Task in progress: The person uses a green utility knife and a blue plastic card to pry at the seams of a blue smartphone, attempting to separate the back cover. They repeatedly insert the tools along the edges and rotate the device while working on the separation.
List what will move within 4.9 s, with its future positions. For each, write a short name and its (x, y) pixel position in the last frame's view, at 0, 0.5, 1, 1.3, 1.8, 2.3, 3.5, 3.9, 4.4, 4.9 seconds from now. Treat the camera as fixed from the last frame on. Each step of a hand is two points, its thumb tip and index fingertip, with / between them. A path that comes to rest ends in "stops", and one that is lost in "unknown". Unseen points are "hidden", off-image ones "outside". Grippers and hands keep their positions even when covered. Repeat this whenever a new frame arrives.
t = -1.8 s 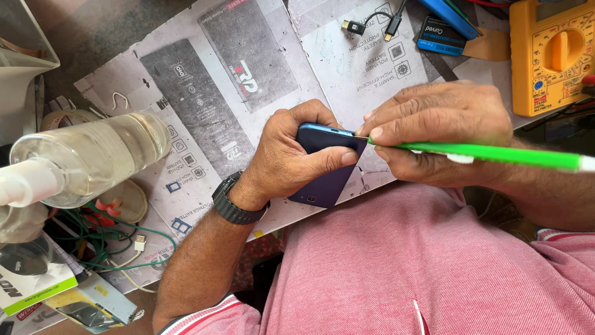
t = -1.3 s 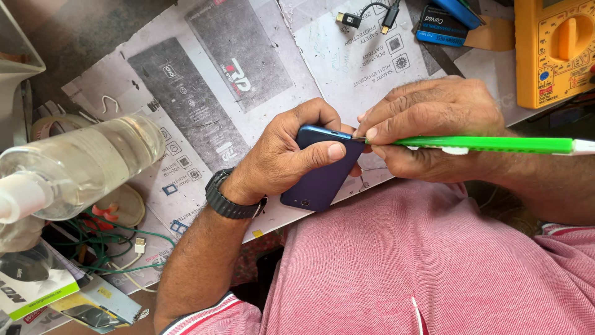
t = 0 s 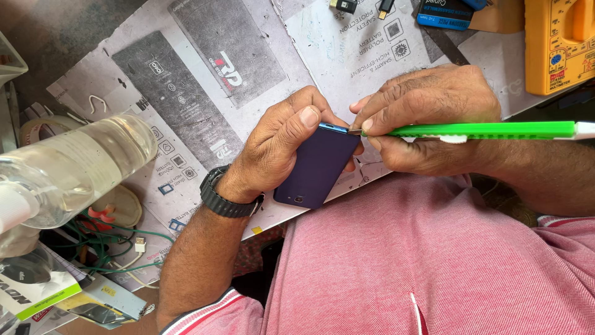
green utility knife: (474, 131) (477, 125) (477, 120) (477, 117) (478, 116) (471, 105) (473, 98) (474, 100) (473, 101) (470, 98)

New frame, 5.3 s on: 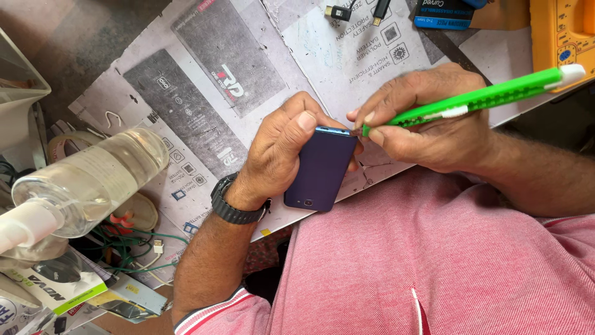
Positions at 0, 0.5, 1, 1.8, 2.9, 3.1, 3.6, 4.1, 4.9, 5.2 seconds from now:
green utility knife: (467, 102) (472, 109) (472, 115) (453, 105) (430, 106) (431, 108) (430, 113) (429, 117) (432, 104) (429, 101)
left hand: (306, 114)/(329, 131) (311, 117)/(328, 136) (311, 117)/(328, 135) (353, 157)/(330, 123) (341, 161)/(334, 127) stops
right hand: (373, 128)/(375, 119) (373, 139)/(375, 129) (375, 140)/(380, 130) (372, 138)/(376, 121) (374, 137)/(364, 119) (374, 140)/(363, 122) (370, 143)/(357, 127) (370, 145)/(360, 129) (374, 134)/(366, 121) (372, 135)/(364, 123)

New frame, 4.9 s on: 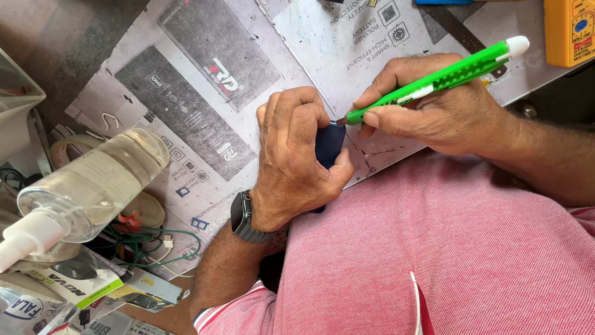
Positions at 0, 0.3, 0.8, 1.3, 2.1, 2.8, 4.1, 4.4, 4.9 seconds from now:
blue smartphone: (324, 158) (325, 159) (323, 163) (323, 163) (323, 162) (322, 163) (314, 162) (307, 156) (295, 163)
green utility knife: (431, 83) (428, 78) (428, 93) (428, 95) (427, 93) (430, 95) (297, 69) stops
blue and black pry card with metal blade: (451, 2) (451, 2) (451, 2) (451, 2) (451, 2) (451, 2) (451, 2) (451, 2) (455, 14)
left hand: (341, 151)/(327, 118) (340, 152)/(326, 120) (341, 154)/(330, 124) (340, 156)/(329, 125) (339, 154)/(329, 126) (338, 154)/(328, 127) (332, 140)/(313, 118) (326, 128)/(303, 112) (311, 136)/(287, 121)
right hand: (371, 119)/(362, 106) (369, 121)/(360, 108) (372, 132)/(360, 117) (373, 134)/(359, 117) (370, 130)/(360, 113) (374, 133)/(359, 118) outside (459, 5)/outside (459, 22)/outside

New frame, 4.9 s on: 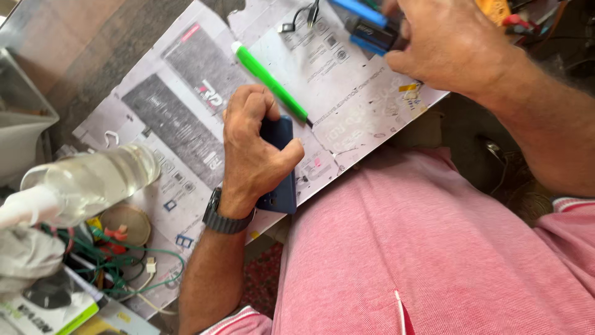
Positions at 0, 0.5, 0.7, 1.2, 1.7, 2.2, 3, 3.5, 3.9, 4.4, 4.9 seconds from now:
blue smartphone: (277, 160) (279, 163) (277, 165) (274, 147) (274, 142) (279, 143) (284, 145) (287, 144) (289, 144) (287, 140) (272, 122)
green utility knife: (271, 84) (277, 82) (307, 48) (315, 8) stops
blue and black pry card with metal blade: (381, 38) (363, 41) (355, 43) (330, 47) (315, 61) (322, 55) (320, 63) (318, 63) (313, 72) (300, 70) (313, 33)
left hand: (290, 139)/(270, 122) (293, 137)/(270, 120) (291, 138)/(266, 123) (293, 134)/(267, 111) (293, 133)/(269, 106) (297, 134)/(275, 108) (299, 141)/(273, 91) (301, 140)/(278, 89) (301, 141)/(279, 87) (302, 137)/(266, 75) (294, 134)/(249, 92)
right hand: (393, 54)/(393, 23) (308, 86)/(313, 70) (324, 72)/(341, 60) (303, 75)/(312, 59) (294, 82)/(309, 62) (295, 89)/(293, 83) (291, 102)/(300, 95) (293, 105)/(301, 97) (291, 110)/(301, 102) (285, 109)/(286, 102) (295, 77)/(300, 77)

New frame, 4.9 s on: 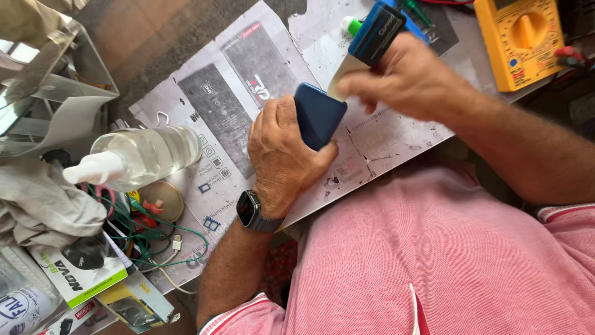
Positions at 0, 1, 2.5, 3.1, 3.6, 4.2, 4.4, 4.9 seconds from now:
blue and black pry card with metal blade: (365, 49) (375, 56) (374, 55) (374, 67) (381, 58) (387, 72) (386, 74) (381, 76)
left hand: (329, 139)/(295, 97) (322, 129)/(294, 78) (319, 125)/(291, 79) (321, 130)/(292, 83) (323, 130)/(295, 81) (325, 132)/(303, 81) stops
right hand: (343, 86)/(347, 87) (349, 83)/(348, 78) (344, 80)/(345, 77) (341, 91)/(352, 83) (358, 87)/(362, 83) (355, 96)/(352, 99) stops

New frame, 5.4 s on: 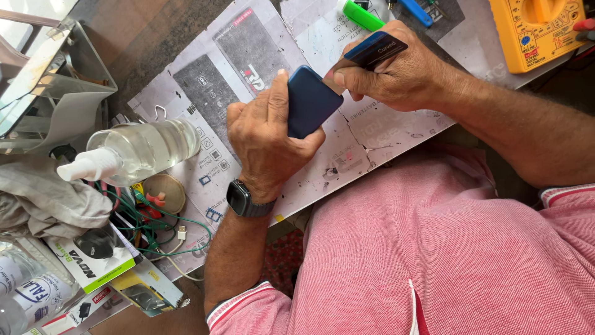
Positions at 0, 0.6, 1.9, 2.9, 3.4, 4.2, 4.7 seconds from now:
blue smartphone: (305, 109) (302, 105) (310, 117) (301, 106) (298, 108) (296, 126) (315, 145)
blue and black pry card with metal blade: (364, 60) (369, 57) (355, 65) (367, 62) (369, 67) (359, 43) (364, 62)
left hand: (312, 122)/(282, 70) (312, 119)/(280, 66) (313, 123)/(288, 75) (314, 125)/(280, 69) (312, 123)/(276, 70) (311, 119)/(284, 83) (294, 126)/(310, 102)
right hand: (334, 81)/(338, 82) (337, 76)/(335, 80) (331, 88)/(339, 90) (335, 79)/(332, 82) (337, 81)/(330, 86) (326, 59)/(328, 77) (328, 86)/(324, 89)

